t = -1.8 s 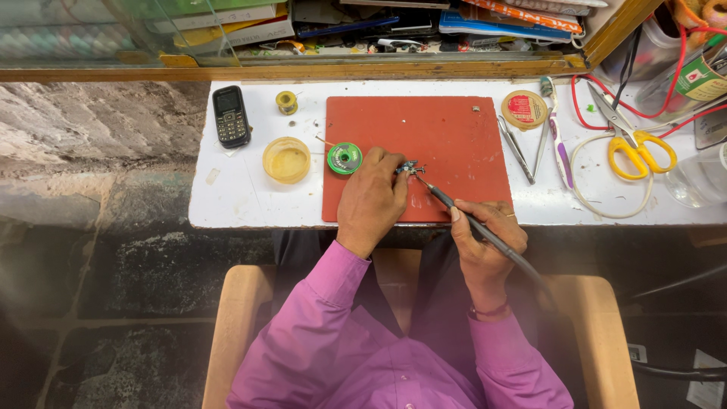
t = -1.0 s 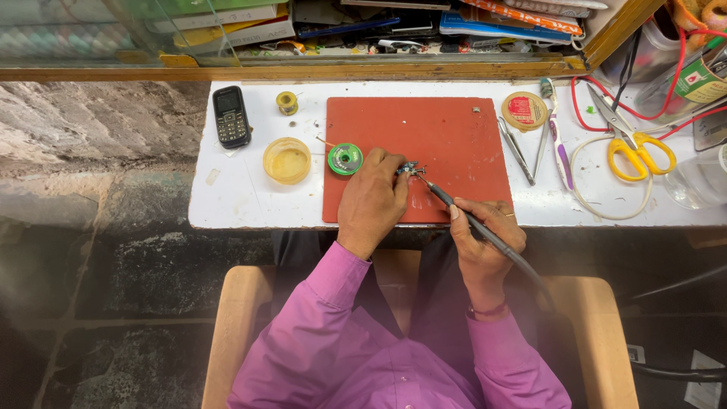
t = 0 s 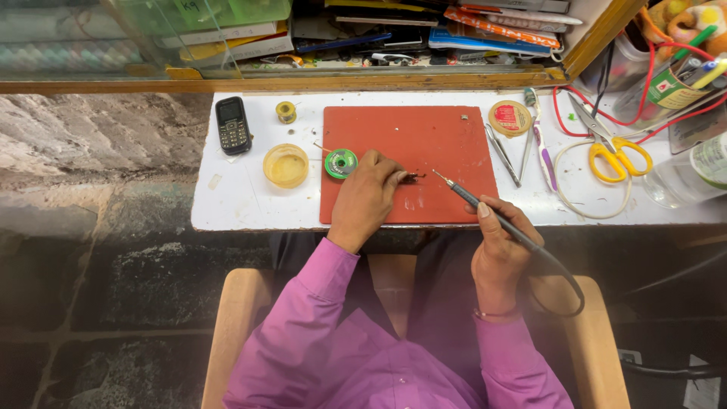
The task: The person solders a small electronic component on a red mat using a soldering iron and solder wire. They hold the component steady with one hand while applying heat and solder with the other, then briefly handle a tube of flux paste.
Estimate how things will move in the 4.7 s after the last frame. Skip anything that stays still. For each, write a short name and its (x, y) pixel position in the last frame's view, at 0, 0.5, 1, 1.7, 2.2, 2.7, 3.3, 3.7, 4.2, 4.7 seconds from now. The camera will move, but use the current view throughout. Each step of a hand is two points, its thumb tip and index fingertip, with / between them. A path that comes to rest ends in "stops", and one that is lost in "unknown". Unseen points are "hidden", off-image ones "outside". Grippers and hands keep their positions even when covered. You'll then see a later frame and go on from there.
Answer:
black soldering iron: (491, 215) (496, 218) (499, 214) (504, 211) (501, 214) (490, 222) (476, 220) stops
green solder wire spool: (341, 164) (341, 164) (341, 164) (351, 163) (370, 169) (388, 173) (390, 179) stops
left hand: (402, 174)/(399, 174) (399, 174)/(392, 178) (395, 171)/(389, 166) (357, 174)/(353, 150) (389, 166)/(382, 157) (405, 177)/(402, 170) (407, 182)/(406, 176) stops
right hand: (483, 207)/(486, 197) (485, 207)/(487, 197) (488, 206)/(490, 196) (502, 208)/(504, 198) (497, 209)/(499, 198) (475, 210)/(477, 203) (460, 208)/(465, 200) stops

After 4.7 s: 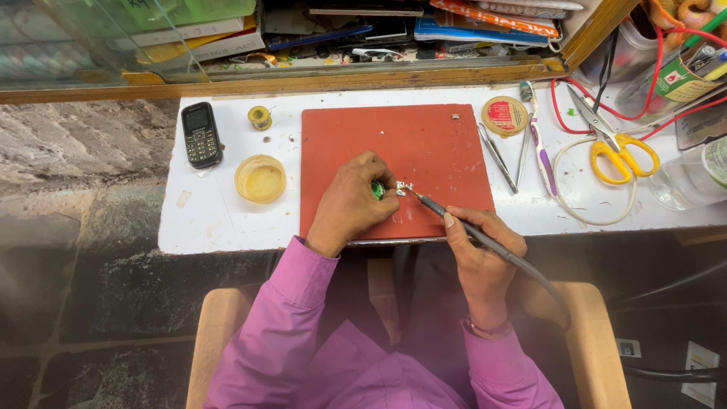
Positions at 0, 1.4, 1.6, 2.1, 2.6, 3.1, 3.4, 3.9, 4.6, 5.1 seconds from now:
left hand: (392, 194)/(389, 188) (392, 192)/(387, 186) (392, 192)/(386, 187) (394, 188)/(386, 184) (394, 188)/(386, 185) (393, 188)/(386, 184) (392, 188)/(386, 184) (393, 188)/(386, 179) (391, 184)/(381, 166) (392, 187)/(382, 164)

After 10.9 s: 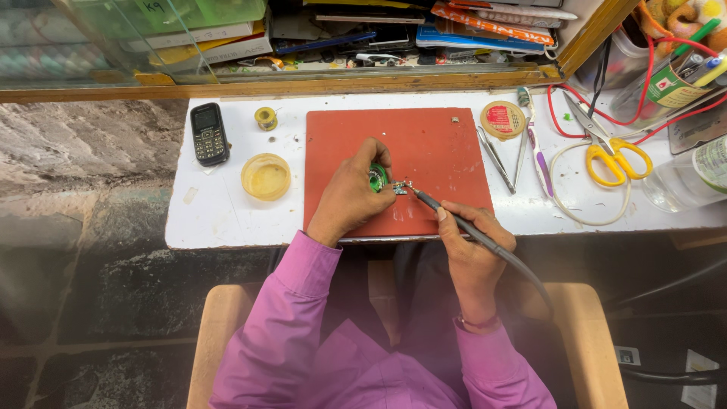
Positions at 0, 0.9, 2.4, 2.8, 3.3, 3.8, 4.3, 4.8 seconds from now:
black soldering iron: (465, 226) (462, 229) (463, 228) (464, 229) (476, 226) (484, 226) (471, 227) (465, 227)
right hand: (443, 211)/(448, 202) (441, 214)/(448, 205) (443, 213)/(448, 205) (443, 214)/(449, 205) (460, 212)/(464, 204) (470, 216)/(474, 206) (456, 215)/(460, 207) (448, 213)/(454, 204)

